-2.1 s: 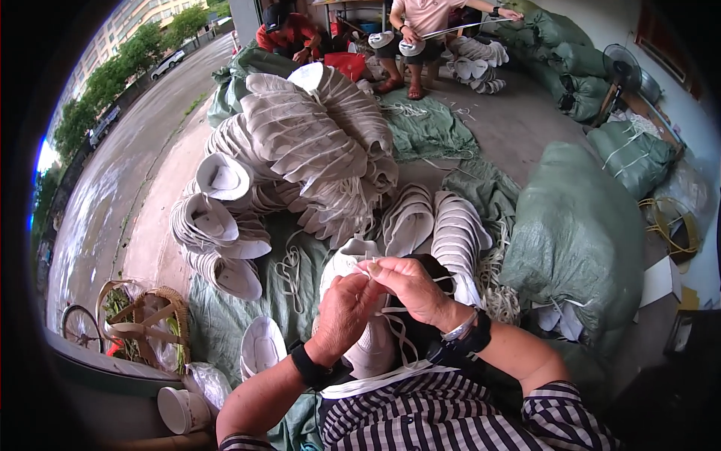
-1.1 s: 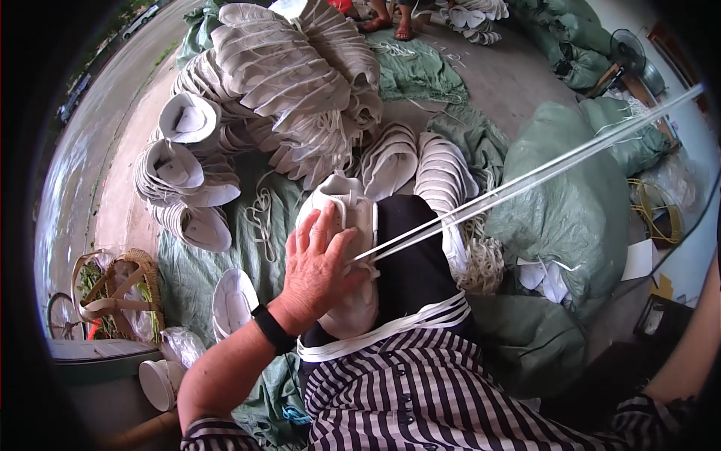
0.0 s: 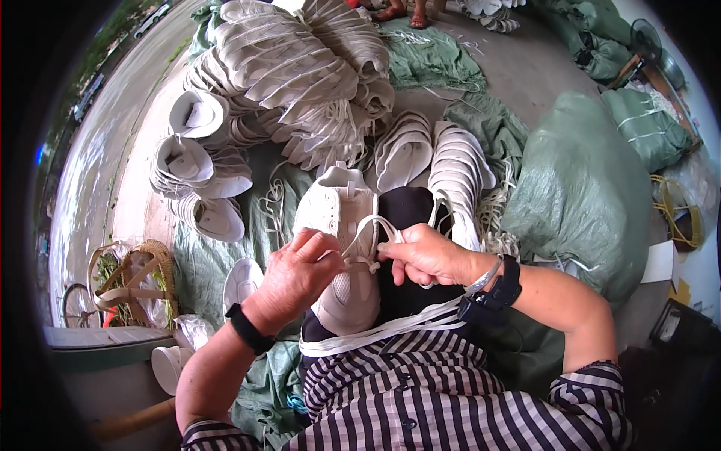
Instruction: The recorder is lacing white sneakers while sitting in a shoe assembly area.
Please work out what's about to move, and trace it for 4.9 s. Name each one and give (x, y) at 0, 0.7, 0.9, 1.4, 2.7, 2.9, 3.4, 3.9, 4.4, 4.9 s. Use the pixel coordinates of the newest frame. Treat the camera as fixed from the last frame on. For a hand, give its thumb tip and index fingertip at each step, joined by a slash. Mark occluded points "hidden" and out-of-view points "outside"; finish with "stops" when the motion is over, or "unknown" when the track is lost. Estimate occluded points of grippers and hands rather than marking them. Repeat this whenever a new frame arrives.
white sneaker upper: (341, 248) (341, 247) (342, 248) (342, 248) (334, 245) (333, 247) (339, 248) (339, 251) (331, 228) (344, 249)
white shoelace: (372, 228) (370, 234) (371, 238) (368, 238) (332, 182) (343, 187) (328, 178) (370, 199) (361, 175) (347, 251)
left hand: (331, 273)/(337, 264) (354, 258)/(350, 252) (339, 248)/(337, 253) (341, 267)/(339, 258) (353, 276)/(346, 256) (346, 280)/(326, 247) (354, 279)/(320, 242) (343, 271)/(320, 240) (360, 251)/(357, 239) (140, 238)/(140, 243)
right hand: (382, 248)/(383, 263) (377, 269)/(379, 278) (377, 270)/(380, 282) (366, 263)/(375, 282) (331, 126)/(334, 147) (343, 130)/(348, 156) (325, 113)/(342, 142) (373, 140)/(413, 166) (393, 292)/(410, 262) (529, 217)/(533, 231)

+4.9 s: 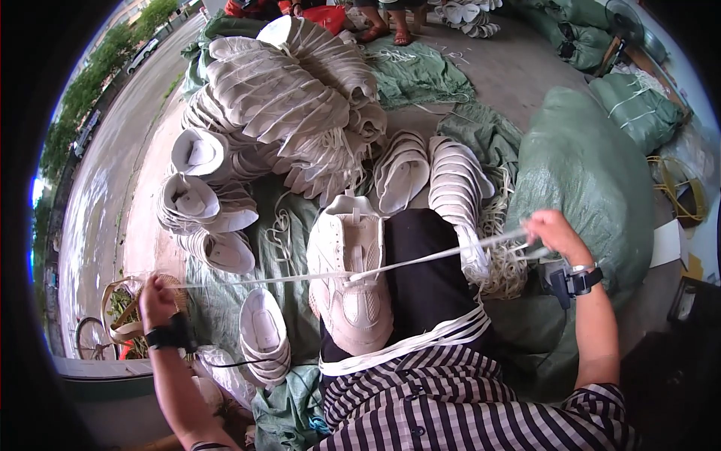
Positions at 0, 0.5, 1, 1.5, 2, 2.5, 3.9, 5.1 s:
white sneaker upper: (351, 274) (350, 274) (348, 272) (343, 272) (344, 273) (342, 273) (334, 242) (342, 242)
left hand: (153, 274)/(154, 279) (156, 313)/(158, 310) (333, 275)/(333, 284) (315, 279)/(325, 290) (317, 283)/(324, 293) (323, 282)/(325, 294) (325, 279)/(344, 254) (350, 238)/(346, 238)
right hand: (528, 222)/(534, 235) (482, 233)/(471, 232) (398, 232)/(391, 226) (384, 273)/(385, 270) (381, 270)/(388, 274) (377, 272)/(381, 269) (367, 273)/(366, 265) (377, 276)/(380, 269)

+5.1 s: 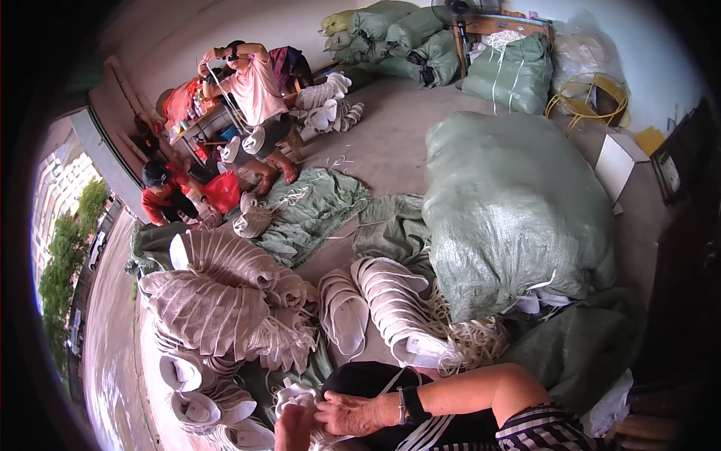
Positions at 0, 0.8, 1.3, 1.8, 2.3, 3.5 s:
white sneaker upper: (302, 419) (302, 415) (299, 422) (314, 429) (318, 436) (319, 437)
white shoelace: (329, 440) (329, 440) (301, 440) (318, 436) (324, 434) (328, 435)
left hand: (306, 414)/(305, 414) (306, 424)/(310, 424) (287, 434)/(288, 436) (210, 441)/(203, 436) outside (311, 449)/(302, 447)
right hand: (341, 431)/(341, 425) (338, 429)/(341, 424) (322, 447)/(318, 444) (334, 403)/(331, 408) (446, 247)/(436, 247) (346, 348)/(349, 349)

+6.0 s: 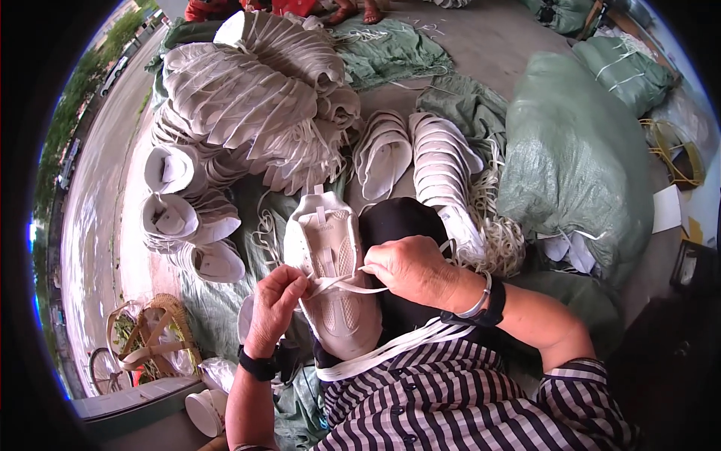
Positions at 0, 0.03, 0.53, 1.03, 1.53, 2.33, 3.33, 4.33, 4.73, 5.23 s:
white sneaker upper: (333, 276) (333, 277) (327, 279) (324, 279) (334, 284) (318, 298) (319, 281) (330, 278) (323, 282) (324, 282)
white shoelace: (336, 283) (335, 284) (331, 285) (346, 287) (339, 288) (312, 295) (330, 272) (349, 274) (337, 281) (307, 265)
left hand: (302, 278)/(306, 285) (302, 278)/(305, 287) (301, 277)/(309, 289) (308, 277)/(303, 267) (318, 279)/(316, 266) (303, 253)/(315, 247) (248, 280)/(265, 276) (309, 282)/(295, 275) (281, 272)/(277, 275) (177, 249)/(180, 254)
right hand: (371, 268)/(379, 266) (370, 268)/(378, 267) (377, 276)/(372, 271) (368, 265)/(364, 259) (371, 263)/(370, 257) (308, 273)/(313, 279) (440, 181)/(435, 185) (466, 186)/(462, 190) (379, 311)/(376, 311) (351, 281)/(355, 270)

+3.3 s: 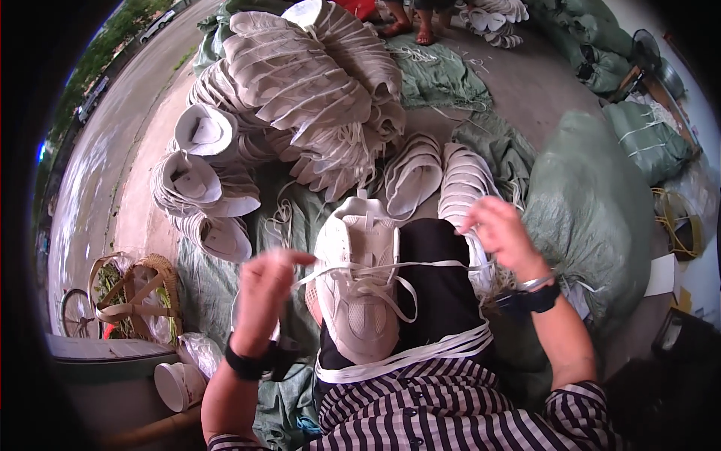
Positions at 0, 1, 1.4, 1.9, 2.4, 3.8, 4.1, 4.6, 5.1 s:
white shoelace: (370, 274) (378, 280) (371, 284) (343, 262) (350, 270) (372, 273) (367, 276) (362, 280) (362, 281)
left hand: (287, 263)/(304, 263) (340, 279)/(326, 270) (317, 263)/(310, 266) (203, 212)/(205, 218) (195, 234)/(196, 242) (332, 267)/(338, 275) (334, 276)/(334, 287) (334, 267)/(335, 280) (339, 271)/(342, 251)
right hand: (482, 212)/(476, 215) (497, 222)/(492, 224) (404, 320)/(398, 320) (385, 286)/(390, 277) (431, 280)/(430, 287) (405, 269)/(411, 264) (397, 269)/(404, 272) (398, 273)/(398, 271) (397, 268)/(395, 264)

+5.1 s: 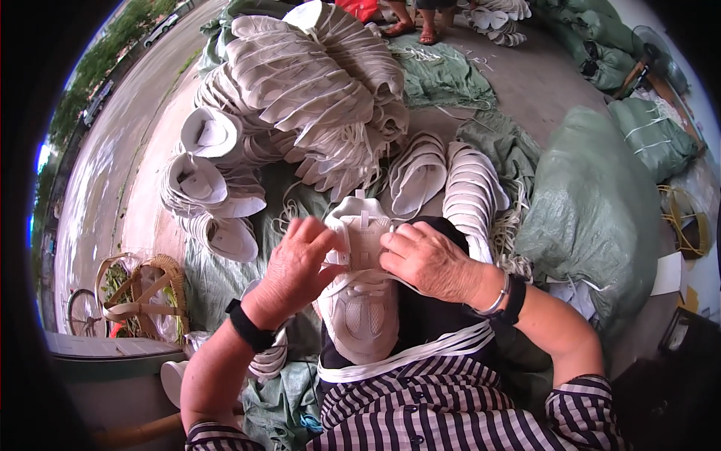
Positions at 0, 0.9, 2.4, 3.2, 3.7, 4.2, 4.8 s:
white shoelace: (363, 278) (367, 280) (380, 276) (402, 275) (390, 275) (364, 280) (369, 276)
left hand: (340, 269)/(342, 249) (349, 264)/(349, 261) (355, 259)/(358, 250) (385, 286)/(391, 280) (355, 251)/(357, 235) (351, 256)/(350, 254) (353, 257)/(356, 247)
right hand: (398, 266)/(395, 262) (398, 269)/(394, 267) (398, 223)/(386, 230) (390, 236)/(393, 233) (391, 255)/(391, 249) (379, 255)/(373, 246) (380, 245)/(373, 233)

